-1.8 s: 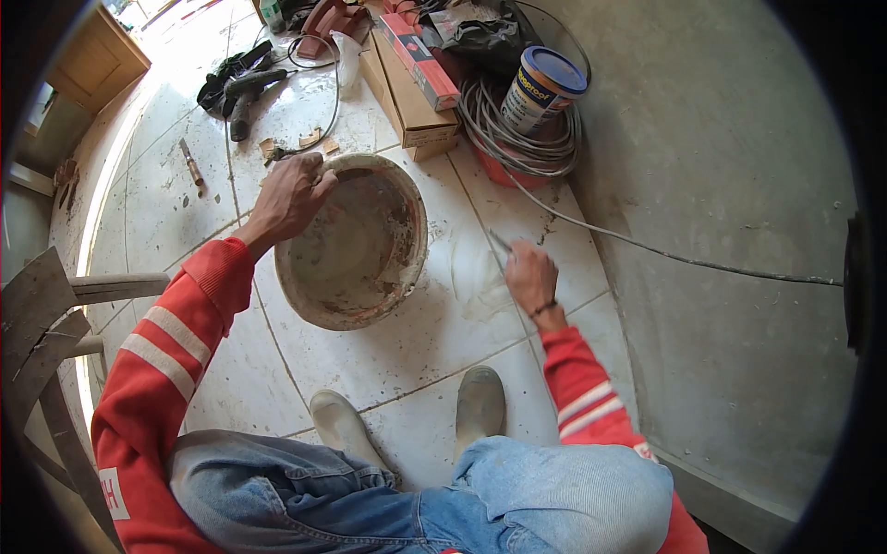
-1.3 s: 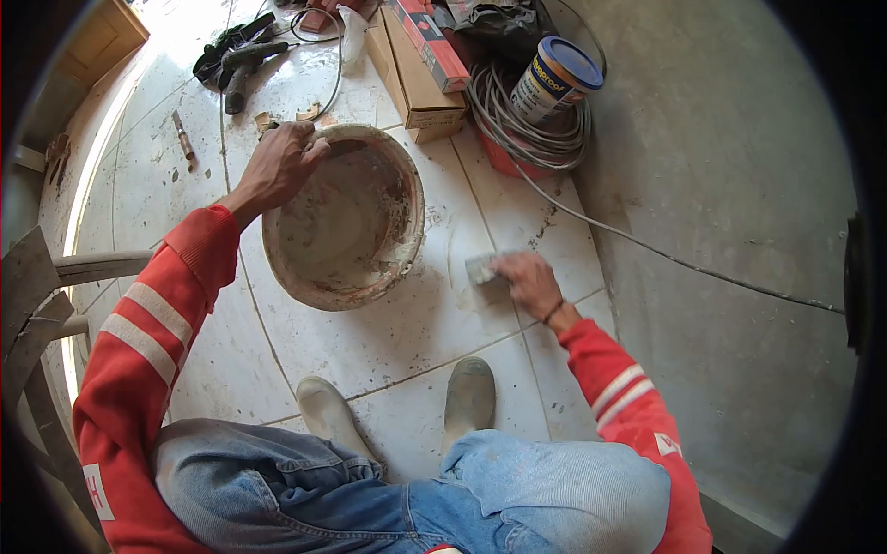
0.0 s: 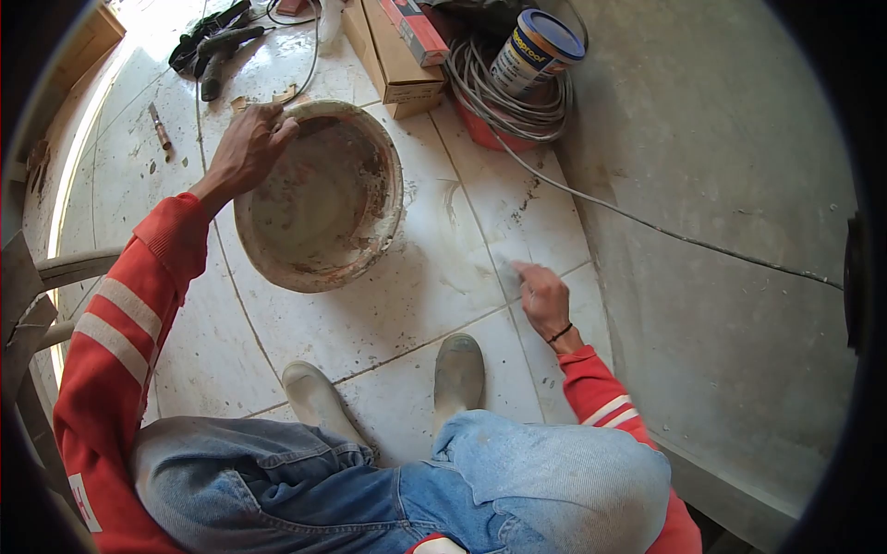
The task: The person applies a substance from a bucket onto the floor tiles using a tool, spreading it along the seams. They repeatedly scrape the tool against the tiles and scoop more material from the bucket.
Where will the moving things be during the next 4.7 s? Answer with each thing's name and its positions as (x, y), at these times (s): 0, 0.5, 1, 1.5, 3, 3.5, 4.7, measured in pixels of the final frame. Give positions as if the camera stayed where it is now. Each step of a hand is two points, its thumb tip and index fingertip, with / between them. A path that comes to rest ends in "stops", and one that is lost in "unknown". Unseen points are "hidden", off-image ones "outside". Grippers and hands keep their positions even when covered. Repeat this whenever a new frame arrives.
small flat grout scraper: (510, 274) (534, 251) (526, 254) (527, 252) (482, 285) (475, 209) (523, 256)
right hand: (521, 286)/(509, 271) (543, 260)/(540, 248) (531, 269)/(531, 256) (533, 267)/(532, 253) (509, 289)/(493, 284) (507, 215)/(490, 205) (524, 277)/(525, 267)

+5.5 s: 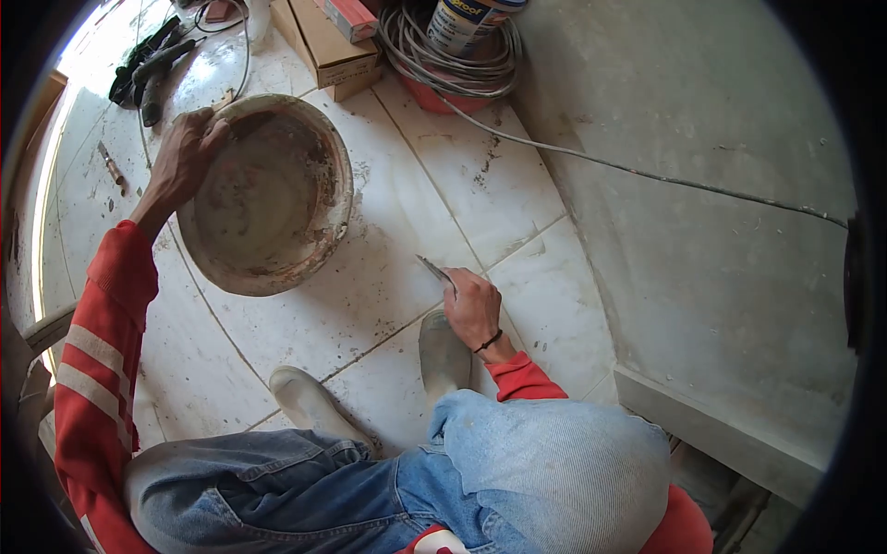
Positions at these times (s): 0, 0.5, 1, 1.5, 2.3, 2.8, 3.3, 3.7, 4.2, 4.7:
small flat grout scraper: (435, 271) (383, 268) (397, 249) (459, 238) (539, 233) (541, 281) (501, 263) (433, 258) (414, 274) (444, 276)
right hand: (458, 277)/(454, 264) (409, 278)/(400, 259) (420, 266)/(410, 253) (476, 259)/(468, 246) (551, 249)/(547, 236) (565, 281)/(549, 275) (524, 269)/(511, 256) (452, 270)/(446, 261) (433, 282)/(425, 267) (460, 288)/(451, 273)

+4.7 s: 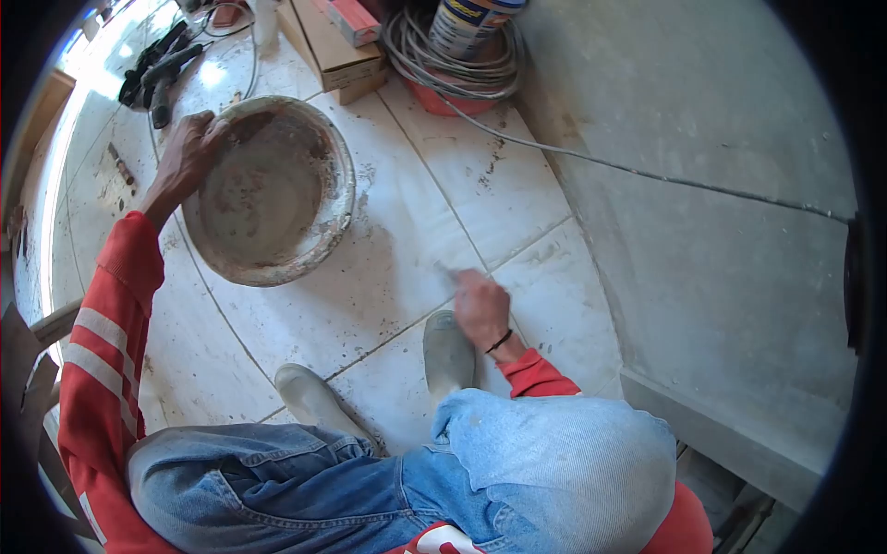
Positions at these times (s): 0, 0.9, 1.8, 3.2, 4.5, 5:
small flat grout scraper: (448, 274) (442, 191) (444, 142) (433, 146) (375, 200) (442, 161)
right hand: (464, 287)/(455, 272) (456, 209)/(454, 205) (444, 144)/(441, 141) (435, 141)/(438, 143) (393, 203)/(395, 203) (451, 164)/(454, 159)

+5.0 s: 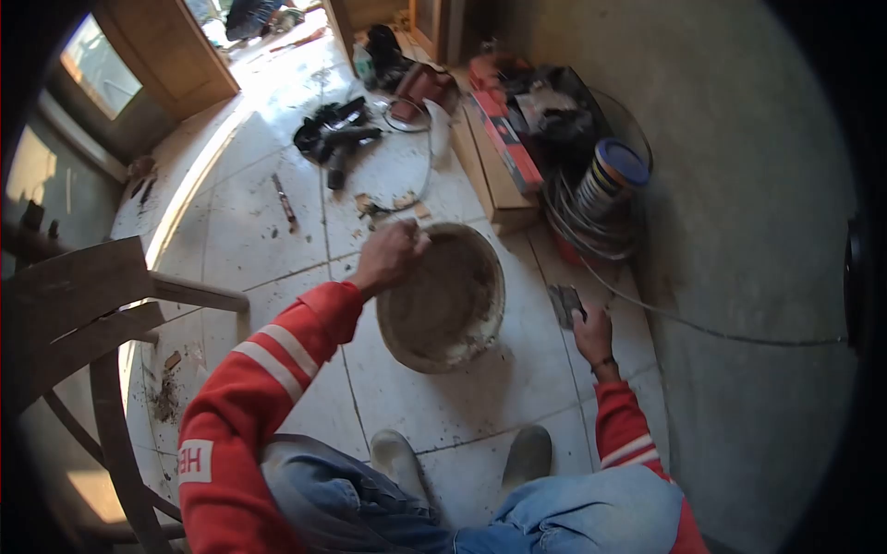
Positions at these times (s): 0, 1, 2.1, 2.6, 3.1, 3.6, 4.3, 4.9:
cement-stained round bucket: (441, 298) (443, 295) (450, 299) (449, 299) (449, 297) (442, 295) (444, 296) (460, 306)
small flat grout scraper: (568, 306) (587, 294) (565, 326) (557, 330) (574, 349) (531, 348) (541, 340) (479, 265)
left hand: (427, 240)/(409, 240) (430, 232)/(412, 233) (442, 237)/(426, 231) (444, 234)/(426, 232) (446, 234)/(430, 229) (432, 231)/(418, 228) (441, 230)/(425, 230) (471, 245)/(453, 241)
right hand: (574, 310)/(577, 306) (596, 308)/(591, 301) (567, 343)/(570, 334) (571, 339)/(567, 334) (580, 365)/(580, 359) (545, 357)/(542, 354) (548, 344)/(550, 349) (461, 289)/(473, 288)

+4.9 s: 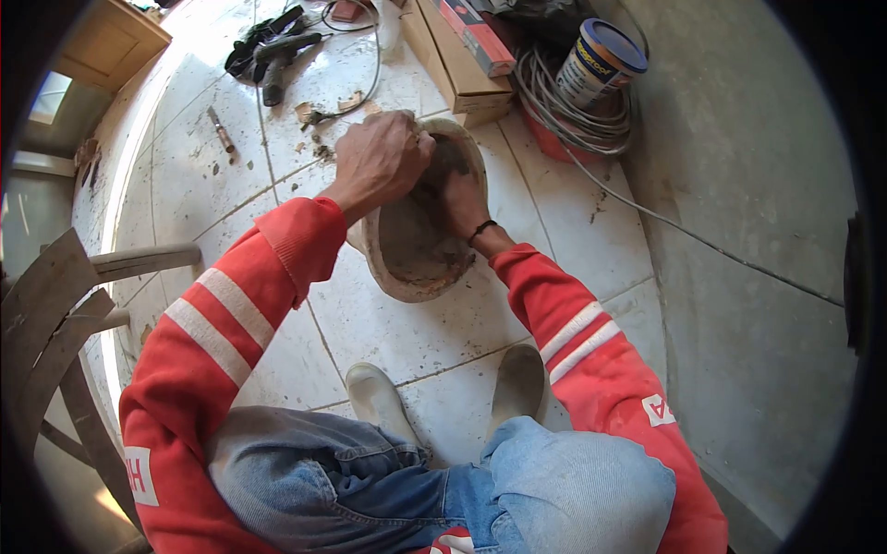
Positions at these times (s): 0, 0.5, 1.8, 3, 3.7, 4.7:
cement-stained round bucket: (420, 215) (407, 201) stops
small flat grout scraper: (443, 163) (567, 239) (554, 248) (520, 199) (578, 266) (504, 271)
left hand: (427, 138)/(405, 136) (387, 123)/(365, 125) stops
right hand: (423, 193)/(438, 191) (578, 248)/(579, 251) (562, 265)/(563, 257) (547, 199)/(531, 193) (591, 281)/(589, 271) (523, 284)/(522, 275)

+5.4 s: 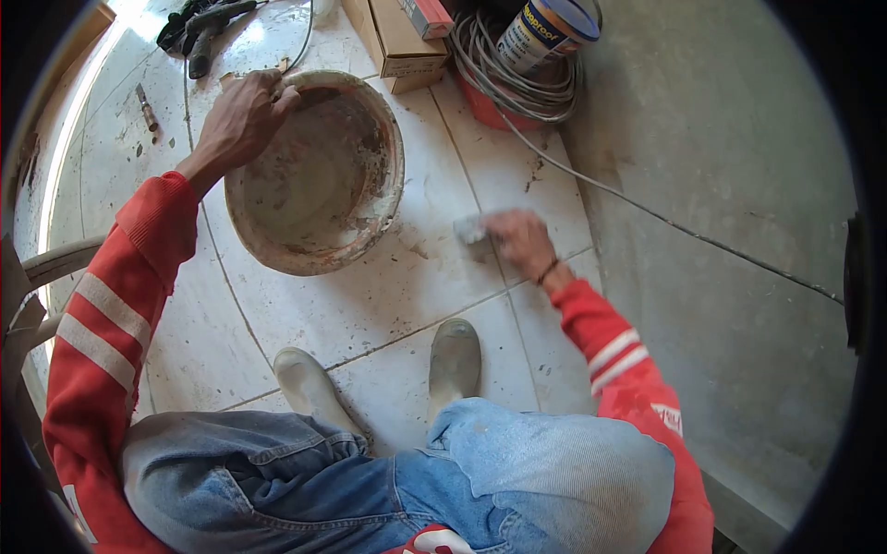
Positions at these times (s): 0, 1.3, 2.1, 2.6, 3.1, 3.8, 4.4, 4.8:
small flat grout scraper: (471, 230) (522, 210) (535, 242) (581, 267) (566, 241) (535, 296) (539, 258) (532, 243)
left hand: (293, 85)/(275, 77) (306, 90)/(289, 81) (298, 90)/(282, 72) (276, 92)/(263, 71) (271, 90)/(258, 69) (293, 90)/(274, 70) (312, 84)/(296, 61) (313, 88)/(295, 70)
right hand: (501, 231)/(487, 227) (533, 220)/(529, 214) (541, 248)/(535, 242) (587, 274)/(584, 265) (586, 253)/(575, 239) (559, 304)/(544, 291) (534, 275)/(531, 262) (532, 259)/(535, 248)

